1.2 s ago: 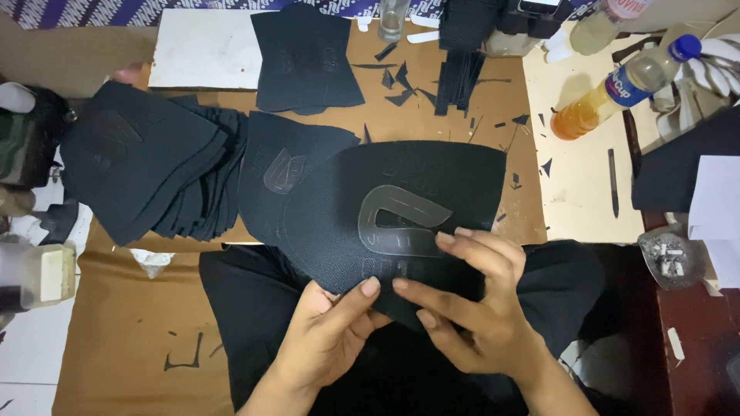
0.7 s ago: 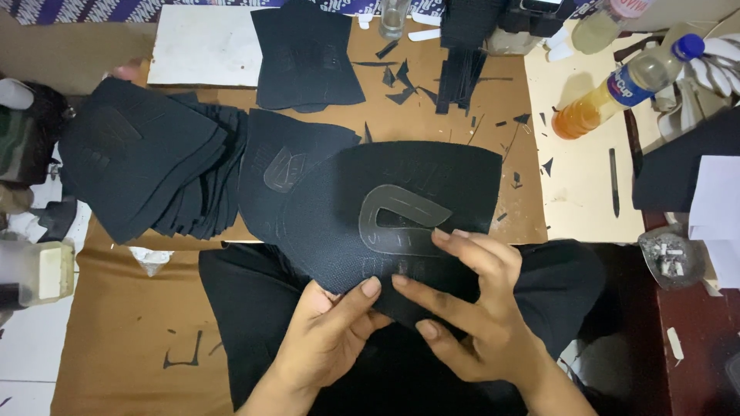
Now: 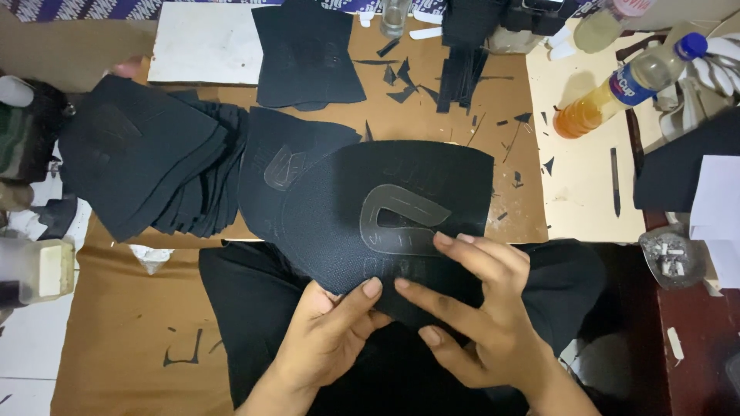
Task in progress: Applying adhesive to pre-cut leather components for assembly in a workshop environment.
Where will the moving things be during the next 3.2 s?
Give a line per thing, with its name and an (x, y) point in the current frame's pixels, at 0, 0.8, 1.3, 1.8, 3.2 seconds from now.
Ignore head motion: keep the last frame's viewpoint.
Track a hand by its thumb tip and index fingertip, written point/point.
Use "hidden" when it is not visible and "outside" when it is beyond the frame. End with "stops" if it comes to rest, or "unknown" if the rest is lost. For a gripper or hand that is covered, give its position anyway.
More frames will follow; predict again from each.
black leather piece with U-shaped emblem: (387, 224) (377, 224) (374, 222) (352, 201) (297, 185)
left hand: (375, 282)/(392, 243) (374, 283)/(391, 247) (373, 282)/(385, 241) (350, 259)/(354, 221) (302, 236)/(302, 273)
right hand: (428, 325)/(402, 285) (423, 346)/(398, 290) (422, 345)/(398, 289) (523, 245)/(513, 217) (459, 196)/(455, 184)

